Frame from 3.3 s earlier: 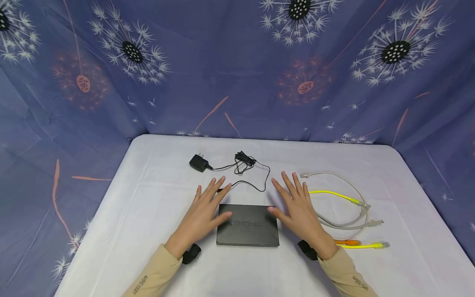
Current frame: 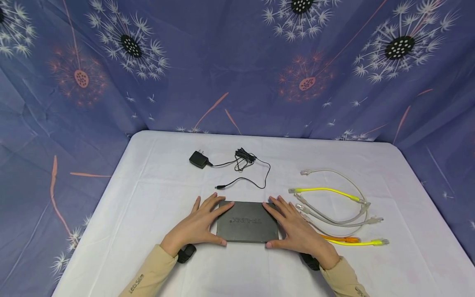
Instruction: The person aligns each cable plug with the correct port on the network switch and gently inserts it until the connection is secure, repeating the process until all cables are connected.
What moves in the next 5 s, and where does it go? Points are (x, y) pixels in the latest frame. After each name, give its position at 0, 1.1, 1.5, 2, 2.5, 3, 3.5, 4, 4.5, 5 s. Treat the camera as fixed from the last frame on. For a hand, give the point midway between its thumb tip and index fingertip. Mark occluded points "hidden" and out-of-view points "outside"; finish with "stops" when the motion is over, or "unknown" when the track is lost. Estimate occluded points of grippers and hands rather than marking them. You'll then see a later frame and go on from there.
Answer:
dark gray network switch: (248, 222) (249, 218) (250, 212) (251, 207) (253, 198) (255, 189) (257, 186) (253, 186) (246, 186) (244, 193)
left hand: (234, 224) (233, 219) (234, 212) (233, 207) (233, 194) (234, 186) (238, 181) (233, 180) (227, 174) (227, 173)
right hand: (270, 225) (270, 220) (273, 216) (277, 212) (281, 205) (284, 200) (280, 197) (273, 199) (275, 204) (272, 208)

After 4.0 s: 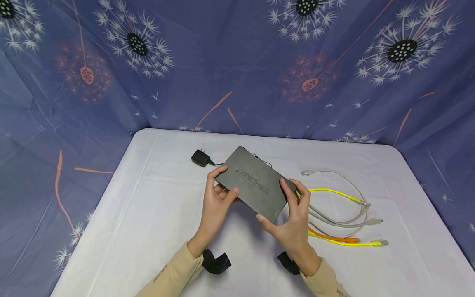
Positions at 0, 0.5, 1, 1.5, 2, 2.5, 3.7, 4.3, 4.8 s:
dark gray network switch: (255, 184) (249, 184) (247, 191) (246, 197) (247, 194) (246, 191) (227, 191) (213, 194) (205, 195)
left hand: (236, 178) (230, 173) (230, 172) (232, 172) (239, 178) (241, 179) (225, 180) (211, 183) (202, 185)
right hand: (275, 197) (277, 202) (274, 207) (267, 216) (267, 214) (263, 210) (260, 203) (261, 195) (257, 189)

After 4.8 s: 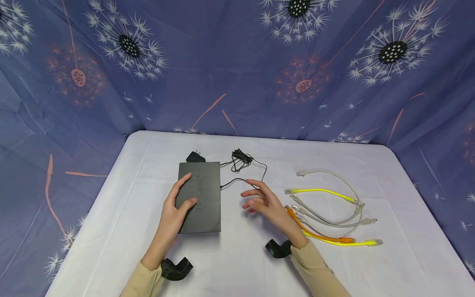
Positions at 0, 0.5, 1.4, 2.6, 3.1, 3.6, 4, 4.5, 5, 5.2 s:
dark gray network switch: (200, 197) (192, 200) (188, 203) (186, 206) (192, 205) (201, 204) (208, 203) (218, 205) (222, 207) (223, 207)
left hand: (196, 187) (189, 189) (185, 193) (183, 197) (188, 196) unknown
right hand: (252, 191) (248, 188) (239, 184) (235, 182) (245, 182) (255, 183) (263, 182) stops

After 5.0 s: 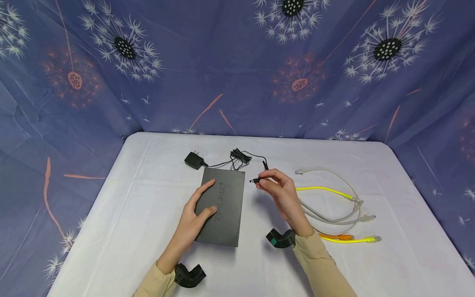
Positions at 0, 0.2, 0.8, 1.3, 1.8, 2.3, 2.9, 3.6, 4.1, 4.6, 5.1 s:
right hand: (264, 180) (263, 179) (261, 179) (260, 178) (259, 179) (258, 180) (259, 179) (261, 180) (271, 179) (284, 183) (296, 187)

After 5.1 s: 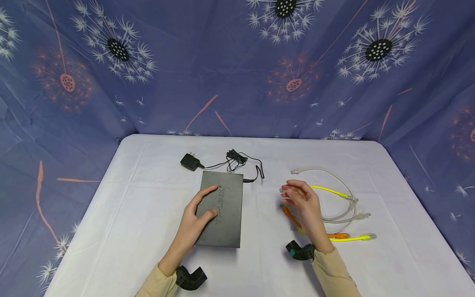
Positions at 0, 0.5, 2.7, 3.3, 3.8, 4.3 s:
right hand: (292, 186) (300, 188) (300, 201) (299, 206) (299, 207) (301, 203)

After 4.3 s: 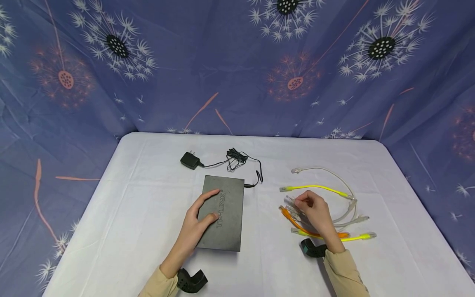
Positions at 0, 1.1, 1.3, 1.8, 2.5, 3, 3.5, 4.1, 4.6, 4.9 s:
gray ethernet cable: (335, 219) (336, 212) (336, 210) (328, 202) (317, 194) (310, 187) (305, 186) (303, 188) stops
right hand: (301, 202) (300, 196) (299, 196) (291, 195) (278, 193) (270, 193) (265, 191) (263, 191) stops

